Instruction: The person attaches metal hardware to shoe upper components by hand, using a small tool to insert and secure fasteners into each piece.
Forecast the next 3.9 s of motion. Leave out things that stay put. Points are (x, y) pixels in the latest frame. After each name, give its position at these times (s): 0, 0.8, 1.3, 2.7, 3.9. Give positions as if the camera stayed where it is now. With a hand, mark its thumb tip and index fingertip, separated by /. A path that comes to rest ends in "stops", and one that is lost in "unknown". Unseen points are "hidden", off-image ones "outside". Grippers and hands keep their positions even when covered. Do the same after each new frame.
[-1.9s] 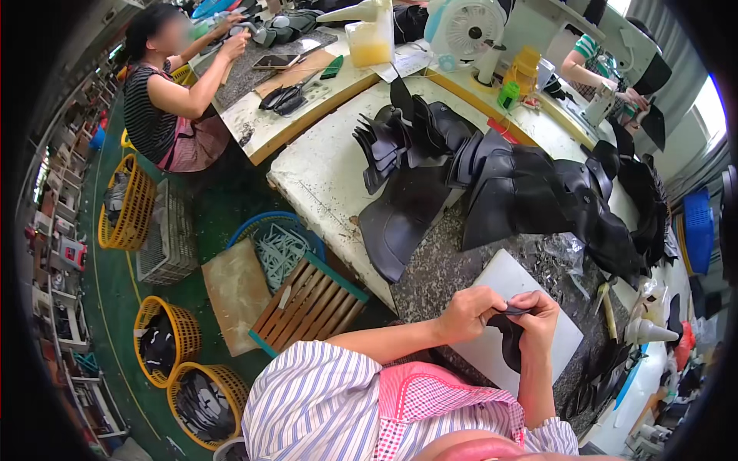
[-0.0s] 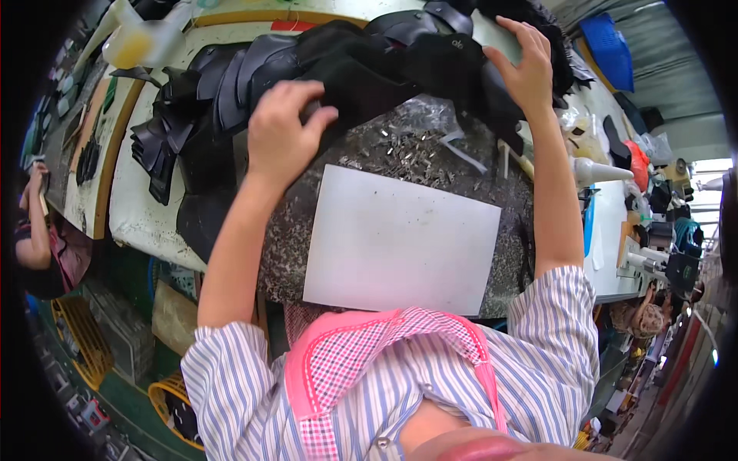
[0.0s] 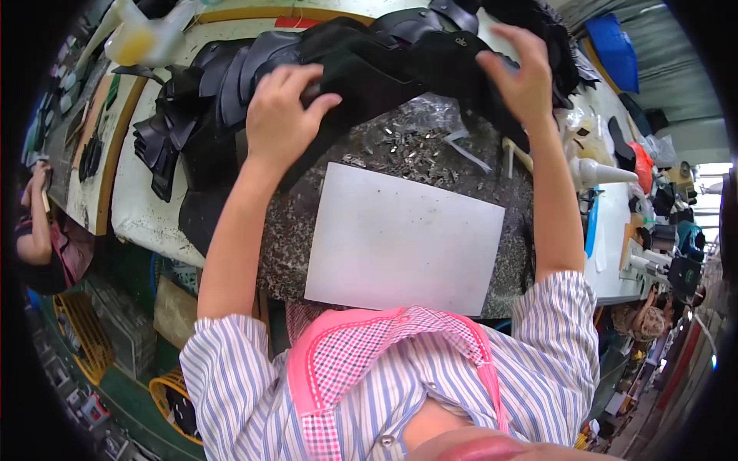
black leather shoe upper: (340, 92) (296, 138) (295, 129) (372, 251) (402, 239)
small metal fastener: hidden hidden hidden (419, 278) (391, 245)
left hand: (346, 102)/(331, 70) (280, 120)/(253, 71) (283, 121)/(263, 86) (351, 198)/(349, 173) (385, 245)/(392, 224)
right hand: (473, 64)/(485, 32) (378, 124)/(392, 88) (375, 144)/(369, 134) (429, 278)/(424, 272) (403, 255)/(407, 251)

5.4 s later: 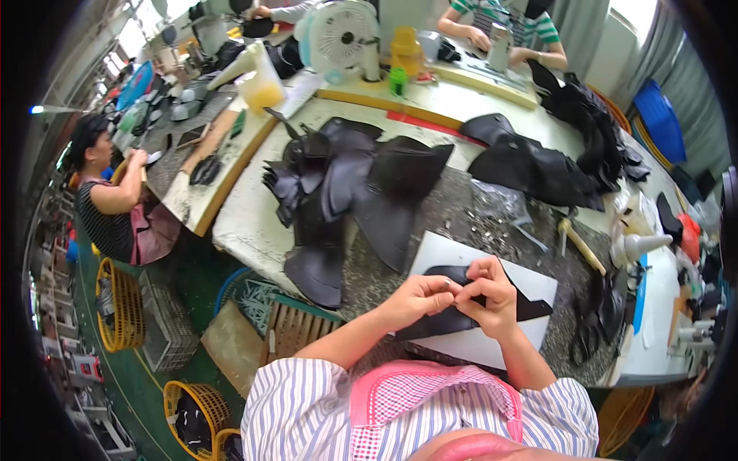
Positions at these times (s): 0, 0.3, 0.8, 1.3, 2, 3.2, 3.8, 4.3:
black leather shoe upper: (467, 302) (467, 302) (456, 300) (463, 296) (464, 300) (500, 245) (527, 172) (527, 172)
black leather shoe upper: (398, 190) (398, 190) (398, 190) (398, 190) (398, 190) (398, 190) (406, 190) (462, 278)
small metal rod tool: hidden (444, 283) (424, 276) (413, 285) (423, 320) (401, 219) (383, 181) (468, 312)
small metal fastener: (454, 295) (455, 302) (453, 286) (443, 289) (445, 305) hidden hidden (515, 152)
left hand: (456, 297)/(466, 297) (454, 299)/(456, 297) (434, 301)/(428, 262) (442, 307)/(438, 288) (435, 310)/(443, 299) (442, 232)/(425, 208) (387, 182)/(387, 163) (471, 313)/(482, 287)
right hand: (457, 308)/(464, 300) (453, 310)/(461, 303) (456, 294)/(457, 286) (446, 296)/(450, 290) (451, 307)/(455, 287) (516, 234)/(531, 229) (465, 226)/(464, 214) (506, 225)/(503, 219)

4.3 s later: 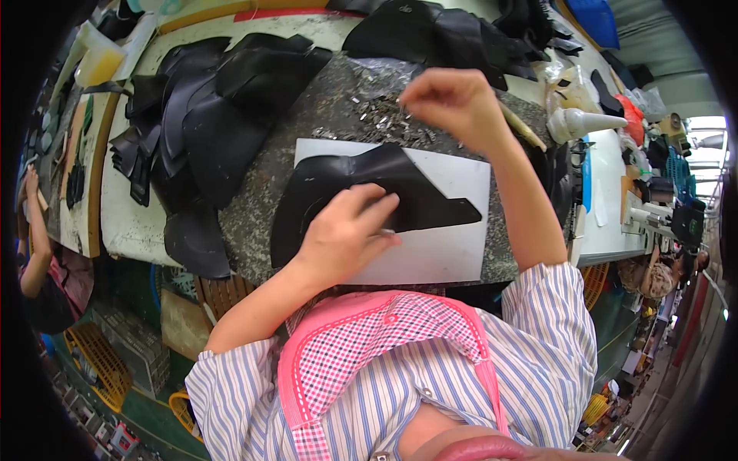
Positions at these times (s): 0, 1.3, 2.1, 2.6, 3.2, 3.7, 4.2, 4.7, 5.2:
black leather shoe upper: (363, 190) (369, 185) (369, 185) (369, 185) (349, 207) (351, 208) (358, 215) (364, 236) (383, 226)
small metal rod tool: (384, 234) (339, 224) (355, 233) (322, 216) (292, 199) (293, 202) (312, 236) (317, 284) (315, 249)
small metal fastener: (402, 107) (383, 223) (375, 253) (359, 215) (333, 205) (337, 205) (346, 230) hidden hidden
left hand: (389, 233)/(394, 197) (382, 232)/(380, 225) (377, 249)/(386, 238) (341, 203)/(325, 176) (336, 221)/(326, 196) (337, 219)/(330, 196) (335, 232)/(336, 219) (340, 241)/(343, 243) (364, 237)/(350, 224)
right hand: (411, 109)/(404, 101) (394, 228)/(396, 223) (379, 264)/(387, 249) (361, 216)/(365, 208) (342, 212)/(345, 203) (344, 209)/(348, 202) (358, 215)/(353, 197) (368, 259)/(379, 246) (378, 232)/(390, 223)

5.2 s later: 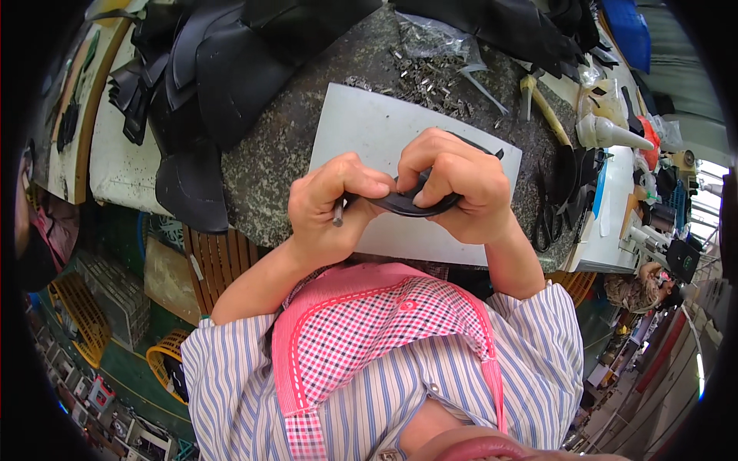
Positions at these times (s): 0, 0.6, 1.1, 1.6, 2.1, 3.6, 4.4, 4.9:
black leather shoe upper: (415, 196) (479, 24) stops
black leather shoe upper: (259, 63) (299, 30) (303, 50) (378, 139) (386, 146) (372, 142) (397, 147) (405, 185)
small metal rod tool: (339, 212) (265, 48) (324, 106) (399, 191) (393, 140) (310, 119) (326, 170) (329, 177)
small metal fastener: hidden hidden (395, 69) (447, 112) (436, 154) (376, 163) (376, 169) hidden
left hand: (397, 205)/(386, 189) (286, 58)/(279, 14) (283, 78)/(289, 66) (421, 188)/(423, 143) (435, 143)/(439, 155) (347, 136)/(339, 114) (380, 184)/(370, 159) (368, 187)/(380, 180)
right hand: (415, 203)/(435, 194) (446, 69)/(451, 58) (409, 72)/(406, 59) (463, 113)/(465, 99) (449, 160)/(456, 151) (385, 173)/(390, 157) (378, 177)/(391, 166) (398, 204)/(419, 184)

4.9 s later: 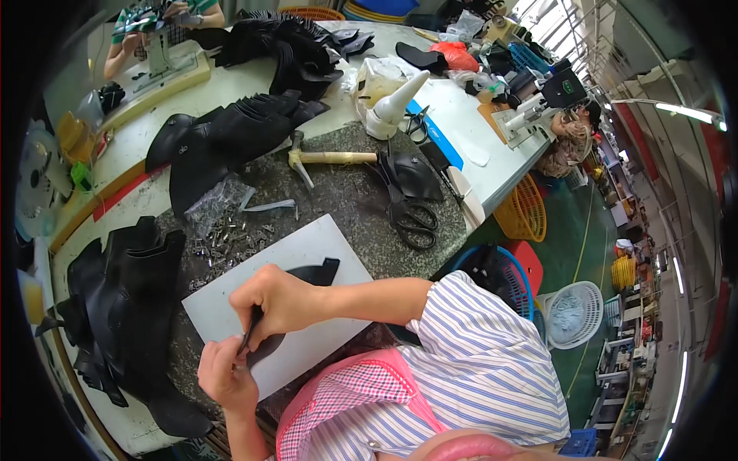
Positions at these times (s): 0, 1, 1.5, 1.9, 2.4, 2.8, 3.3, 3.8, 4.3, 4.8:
black leather shoe upper: (271, 323) (283, 345) (251, 241) (222, 152) stops
black leather shoe upper: (144, 311) (144, 311) (144, 311) (129, 287) (244, 319) (237, 333) (237, 333) (237, 333) (237, 333) (238, 341)
small metal rod tool: (218, 361) (228, 365) (163, 329) (179, 338) (202, 350) (223, 360) (224, 348) (222, 333) (215, 354) (194, 344)
small metal fastener: hidden hidden hidden hidden hidden (235, 319) (246, 334) (247, 328) (242, 331) (238, 333)
left hand: (243, 348)/(239, 342) (246, 342)/(237, 348) (198, 322)/(158, 302) (149, 310)/(141, 301) (282, 345)/(265, 324) (239, 325)/(225, 320) (243, 336)/(242, 336) (240, 329)/(242, 317) (237, 343)/(239, 341) (228, 348)/(192, 322)
right hand: (260, 347)/(256, 328) (264, 348)/(265, 334) (220, 214)/(217, 198) (206, 251)/(200, 234) (215, 233)/(206, 219) (243, 321)/(238, 314) (254, 333)/(244, 329) (251, 330)/(244, 323) (248, 342)/(248, 338) (243, 334)/(236, 323)

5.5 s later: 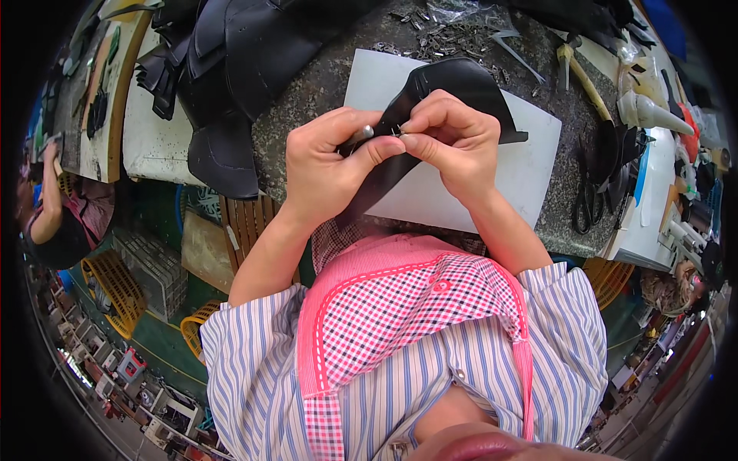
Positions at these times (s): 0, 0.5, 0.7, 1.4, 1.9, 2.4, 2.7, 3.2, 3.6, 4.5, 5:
black leather shoe upper: (409, 127) (430, 138) (421, 160) (432, 145) outside stops
black leather shoe upper: (277, 46) (277, 46) (277, 46) (277, 46) (302, 8) (454, 104) (446, 156) stops
small metal rod tool: (360, 136) (381, 193) (380, 215) (353, 144) (378, 109) (400, 80) (411, 65) (434, 65) (437, 87) (444, 138) (344, 90)
small metal fastener: (395, 130) (396, 142) (397, 146) hidden hidden hidden hidden hidden hidden hidden hidden
small metal fastener: hidden hidden hidden hidden hidden hidden (487, 36) (479, 86) (470, 129) (477, 192) (429, 128)
left hand: (398, 145)/(386, 122) (391, 153)/(399, 137) (384, 160)/(391, 157) (410, 129)/(392, 97) (286, 26)/outside (391, 102)/(411, 34) (455, 102)/(448, 64) (468, 88)/(467, 91) (464, 115)/(466, 117) (471, 193)/(472, 159) (384, 131)/(363, 78)
right hand: (402, 145)/(408, 131) (415, 153)/(421, 132) (415, 163)/(434, 148) (464, 116)/(483, 106) (430, 26)/(427, 3) (456, 13)/(444, 4) (498, 35)/(481, 31) (497, 97)/(497, 78) (476, 138)/(495, 121) (488, 183)/(490, 173) (437, 131)/(432, 124)

